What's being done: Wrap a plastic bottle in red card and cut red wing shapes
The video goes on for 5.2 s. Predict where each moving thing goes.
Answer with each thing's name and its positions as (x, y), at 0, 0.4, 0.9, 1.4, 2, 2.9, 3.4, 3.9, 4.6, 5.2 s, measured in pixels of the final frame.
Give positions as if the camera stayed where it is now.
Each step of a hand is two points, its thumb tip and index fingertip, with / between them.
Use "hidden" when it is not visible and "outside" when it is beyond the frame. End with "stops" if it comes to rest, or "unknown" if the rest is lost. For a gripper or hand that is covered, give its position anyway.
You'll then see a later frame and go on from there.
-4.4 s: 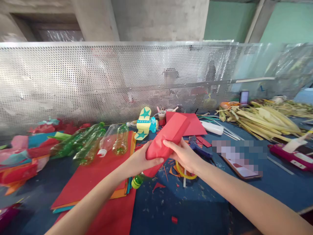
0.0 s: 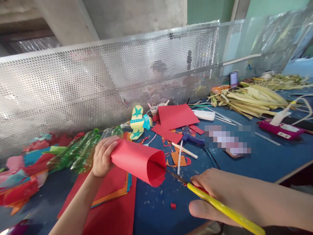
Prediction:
green plastic bottle wrapped in red card: (135, 161) (136, 157) (129, 152) (127, 152) (128, 154) (132, 157) (133, 157) (133, 156) (131, 157) (131, 153)
yellow and red handled scissors: (192, 187) (191, 183) (181, 177) (169, 176) (171, 175) (189, 181) stops
left hand: (118, 151)/(119, 144) (121, 152)/(120, 143) (122, 150)/(115, 139) (120, 151)/(112, 139) (118, 151)/(109, 141) (117, 151)/(114, 143) (118, 150)/(116, 143) stops
right hand: (186, 209)/(213, 199) (185, 205)/(211, 197) (174, 201)/(188, 193) (166, 201)/(160, 181) (163, 197)/(169, 184) (186, 203)/(204, 195) (188, 202)/(207, 194) unknown

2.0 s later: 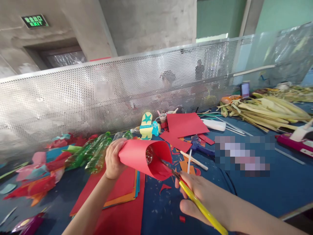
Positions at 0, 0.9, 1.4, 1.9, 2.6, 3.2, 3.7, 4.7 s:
yellow and red handled scissors: (182, 183) (201, 192) (201, 191) (202, 191) (203, 192) (202, 193) (183, 186) (181, 187)
right hand: (175, 205)/(180, 193) (199, 215)/(217, 208) (200, 214)/(220, 208) unknown

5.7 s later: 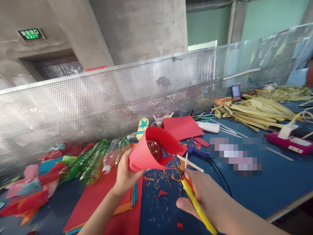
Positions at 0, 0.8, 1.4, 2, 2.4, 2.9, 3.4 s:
green plastic bottle wrapped in red card: (144, 154) (148, 154) (140, 173) (139, 175) (140, 177) (134, 182) (134, 186)
yellow and red handled scissors: (185, 182) (189, 173) (182, 171) (180, 172) (179, 173) (182, 178) (181, 182)
red card offcut strip: (171, 142) (177, 142) (172, 150) (172, 152) (172, 155) (170, 156) (169, 160)
left hand: (143, 164)/(135, 150) (149, 167)/(142, 151) (138, 187)/(146, 168) (138, 191)/(144, 172) (139, 191)/(145, 176) (125, 193)/(140, 188) (124, 199)/(143, 194)
right hand: (176, 200)/(182, 188) (179, 186)/(189, 181) (177, 175)/(192, 193) (170, 170)/(188, 187) (169, 175)/(188, 188) (173, 186)/(194, 189) (174, 195)/(191, 196)

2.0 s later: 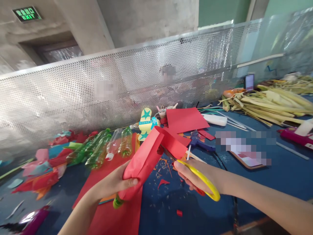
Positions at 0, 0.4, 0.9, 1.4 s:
green plastic bottle wrapped in red card: (140, 164) (141, 166) (135, 170) (135, 174)
yellow and red handled scissors: (182, 164) (181, 165) (183, 170) (183, 174)
red card offcut strip: (174, 143) (174, 146) (172, 147) (171, 152)
left hand: (139, 180)/(145, 161) (140, 180)/(146, 165) (126, 181)/(141, 176) (124, 187)/(144, 181)
right hand: (172, 162)/(190, 179) (171, 167)/(189, 180) (174, 177)/(196, 181) (175, 186)/(193, 188)

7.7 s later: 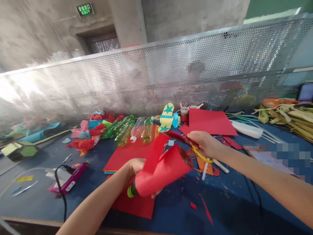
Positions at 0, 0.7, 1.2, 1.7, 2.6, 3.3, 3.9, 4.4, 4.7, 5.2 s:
green plastic bottle wrapped in red card: hidden (160, 152) (170, 166) (173, 160) (178, 155) (174, 151) (177, 157) stops
yellow and red handled scissors: (193, 145) (192, 140) (192, 137) stops
red card offcut strip: (164, 137) (169, 133) (172, 130) stops
right hand: (183, 146)/(189, 147) (189, 136)/(190, 134) (183, 155)/(181, 143) (187, 152)/(184, 144) (193, 142)/(189, 141) (191, 151)/(189, 132) (191, 151)/(188, 148) (191, 149)/(189, 149) (192, 150)/(190, 149) (191, 153)/(188, 147)

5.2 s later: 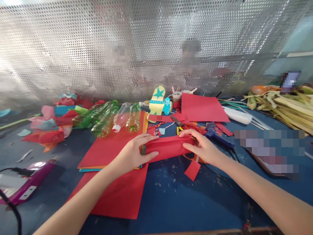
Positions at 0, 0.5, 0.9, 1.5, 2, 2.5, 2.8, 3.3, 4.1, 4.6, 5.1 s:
green plastic bottle wrapped in red card: (168, 148) (168, 147) (165, 142) (156, 133) (156, 133) (158, 133) (160, 133) (159, 132) (162, 133) stops
yellow and red handled scissors: (182, 127) (182, 127) (182, 127) (189, 130) (188, 128) (228, 143) (216, 154) (213, 146) (210, 145) (210, 146) (214, 148)
left hand: (157, 152)/(159, 137) (159, 152)/(160, 140) (154, 145)/(153, 134) (146, 135)/(144, 135) (146, 134)/(148, 133) (146, 136)/(148, 132) (148, 137)/(150, 133) (147, 136)/(148, 130) (152, 140)/(149, 133) (151, 139)/(149, 133) (148, 138)/(148, 131)
right hand: (184, 144)/(181, 137) (185, 146)/(181, 129) (188, 132)/(185, 126) (186, 133)/(189, 130) (184, 130)/(186, 130) (200, 151)/(204, 147) (194, 159)/(204, 153) (191, 152)/(207, 146) (190, 150)/(204, 146) (189, 149)/(205, 149) (191, 148)/(206, 156)

